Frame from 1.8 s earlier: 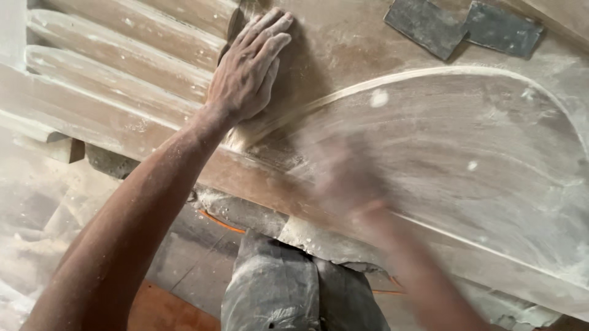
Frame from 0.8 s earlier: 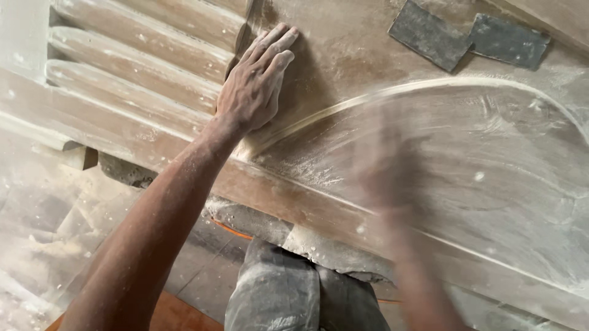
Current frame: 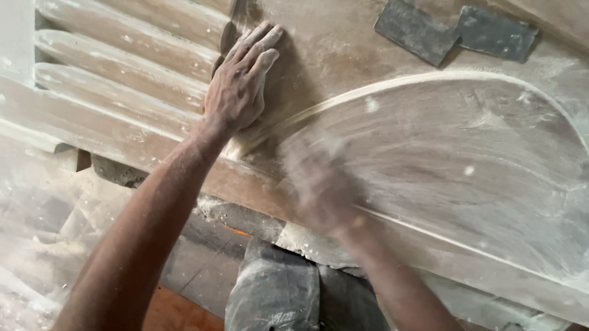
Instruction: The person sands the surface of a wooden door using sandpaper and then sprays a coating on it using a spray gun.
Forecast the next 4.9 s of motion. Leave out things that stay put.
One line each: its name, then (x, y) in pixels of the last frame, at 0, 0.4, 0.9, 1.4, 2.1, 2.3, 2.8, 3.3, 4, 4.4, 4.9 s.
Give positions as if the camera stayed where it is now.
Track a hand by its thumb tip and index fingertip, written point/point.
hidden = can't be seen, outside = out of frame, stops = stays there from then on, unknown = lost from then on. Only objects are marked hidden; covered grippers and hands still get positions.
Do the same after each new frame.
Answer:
small folded sandpaper: (320, 143) (309, 137) (295, 154) (531, 98) (451, 138) (366, 148) (307, 140) (538, 125) (515, 164) (350, 193) (281, 84)
left hand: (261, 65)/(273, 52) (261, 65)/(273, 53) (259, 61)/(267, 50) (265, 61)/(270, 51) (267, 60)/(270, 47) (270, 58)/(273, 46) (261, 56)/(262, 45) (265, 58)/(266, 45) (261, 54)/(264, 35) (334, 197)/(345, 180) (219, 82)/(223, 78)
right hand: (371, 135)/(361, 117) (313, 162)/(307, 130) (326, 147)/(334, 112) (475, 152)/(517, 132) (449, 175)/(494, 160) (370, 183)/(399, 155) (322, 177)/(347, 147) (449, 165)/(487, 149) (505, 190)/(528, 166) (371, 202)/(367, 173) (314, 100)/(293, 71)

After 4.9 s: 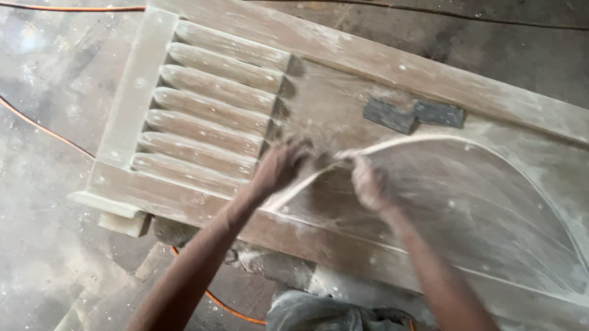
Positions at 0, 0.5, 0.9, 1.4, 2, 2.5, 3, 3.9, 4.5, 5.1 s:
small folded sandpaper: (339, 159) (346, 58) (317, 59) (517, 109) (360, 68) (554, 138) outside outside outside (368, 261)
left hand: (301, 157)/(303, 155) (257, 87)/(252, 71) (253, 84)/(253, 68) (272, 100)/(271, 83) (367, 129)/(364, 111) (362, 128)/(361, 112) (362, 129)/(361, 118) (383, 156)/(382, 142) (443, 263)/(458, 250) (305, 246)/(308, 229)
right hand: (359, 168)/(347, 152) (350, 77)/(339, 56) (336, 84)/(319, 60) (516, 136)/(514, 110) (382, 85)/(363, 69) (551, 169)/(546, 144) outside outside outside (366, 300)/(371, 270)

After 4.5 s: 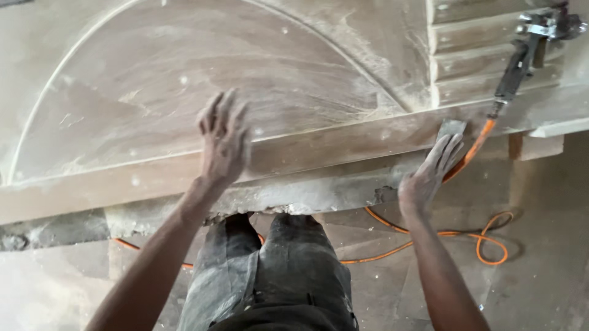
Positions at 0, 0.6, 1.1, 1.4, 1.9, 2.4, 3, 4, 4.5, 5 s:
small folded sandpaper: (451, 131) (177, 167) outside outside (4, 184) (269, 151) (262, 168) outside outside outside
dark rectangular scraper blade: outside outside outside outside outside outside outside outside (330, 43) (325, 124)
left hand: (245, 128)/(247, 104) (79, 189)/(59, 171) outside outside outside (58, 187)/(37, 168) (250, 177)/(261, 162) outside (48, 15)/outside outside
right hand: (418, 167)/(443, 132) (197, 204)/(179, 175) (10, 252)/outside outside (30, 221)/(13, 191) (269, 187)/(269, 160) (276, 184)/(262, 172) outside (321, 74)/(335, 60) (319, 139)/(319, 119)

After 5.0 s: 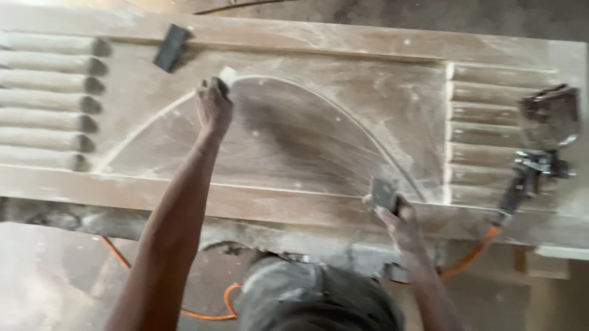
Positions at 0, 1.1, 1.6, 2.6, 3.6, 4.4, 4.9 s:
dark rectangular scraper blade: (171, 48) (367, 164) (416, 174) (424, 179) (340, 160) (312, 164) (242, 161)
dark rectangular scraper blade: (384, 196) (369, 177) (409, 180) (416, 178) (331, 158) (314, 167) (248, 161)
metal spray gun with orange hose: (539, 162) (539, 162) (530, 172) (574, 187) (588, 63) (484, 54) (472, 175)
left hand: (220, 91)/(220, 87) (375, 171)/(375, 164) (414, 187)/(413, 175) (412, 188)/(413, 169) (334, 166)/(333, 150) (302, 175)/(309, 152) (244, 169)/(247, 152)
right hand: (379, 207)/(377, 192) (462, 181)/(485, 183) (505, 197)/(533, 191) (550, 206)/(544, 199) (524, 91)/(514, 84) (477, 81)/(487, 84) (475, 187)/(465, 185)

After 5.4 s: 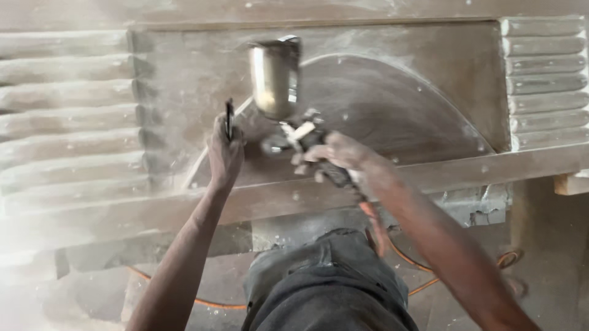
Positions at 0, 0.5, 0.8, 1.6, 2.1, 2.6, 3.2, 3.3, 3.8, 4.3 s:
dark rectangular scraper blade: (229, 120) (200, 139) (208, 137) (183, 170) (162, 181) (160, 175) (95, 231) (92, 238) (71, 292) (104, 241)
dark rectangular scraper blade: (229, 120) (200, 139) (208, 137) (183, 170) (162, 181) (160, 175) (95, 231) (92, 238) (71, 292) (104, 241)
metal spray gun with orange hose: (299, 134) (448, 56) (458, 43) (266, 17) (224, 65) (208, 100) (113, 99) (106, 70) (90, 224) (178, 2)
left hand: (235, 125)/(233, 114) (204, 145)/(198, 130) (210, 145)/(203, 128) (188, 190)/(164, 167) (173, 199)/(141, 183) (165, 197)/(137, 179) (99, 250)/(78, 245) (99, 254)/(78, 250) (88, 278)/(72, 295) (107, 258)/(91, 252)
right hand: (312, 156)/(301, 143) (424, 76)/(428, 69) (445, 59)/(441, 54) (260, 47)/(257, 43) (236, 82)/(228, 83) (228, 123)/(221, 123) (134, 127)/(133, 126) (116, 96)/(109, 94) (110, 218)/(108, 218) (185, 25)/(182, 24)

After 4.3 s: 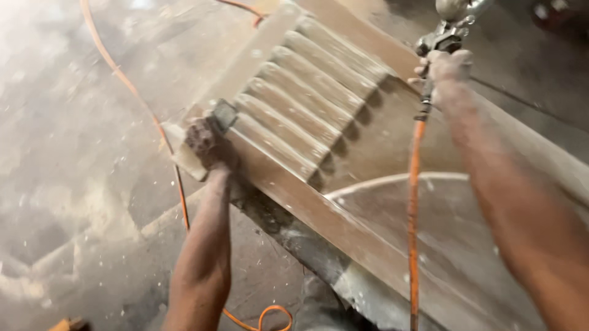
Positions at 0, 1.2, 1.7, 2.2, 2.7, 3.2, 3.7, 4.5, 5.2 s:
dark rectangular scraper blade: (224, 115) (506, 261) outside outside (453, 314) (309, 207) (154, 150) (223, 119) (245, 141)
dark rectangular scraper blade: (224, 115) (506, 261) outside outside (453, 314) (309, 207) (154, 150) (223, 119) (245, 141)
metal spray gun with orange hose: (445, 39) outside outside outside outside (379, 215) (231, 123) (359, 35) (473, 151)
left hand: (213, 126)/(212, 112) (490, 252)/(510, 247) (508, 329)/(528, 329) outside (438, 306)/(450, 298) (293, 208)/(298, 199) (154, 160)/(147, 151) (212, 135)/(208, 108) (230, 138)/(234, 124)
right hand: (430, 54)/(428, 51) outside outside outside outside (382, 242)/(370, 230) (242, 150)/(233, 147) (341, 56)/(336, 50) (451, 165)/(453, 158)

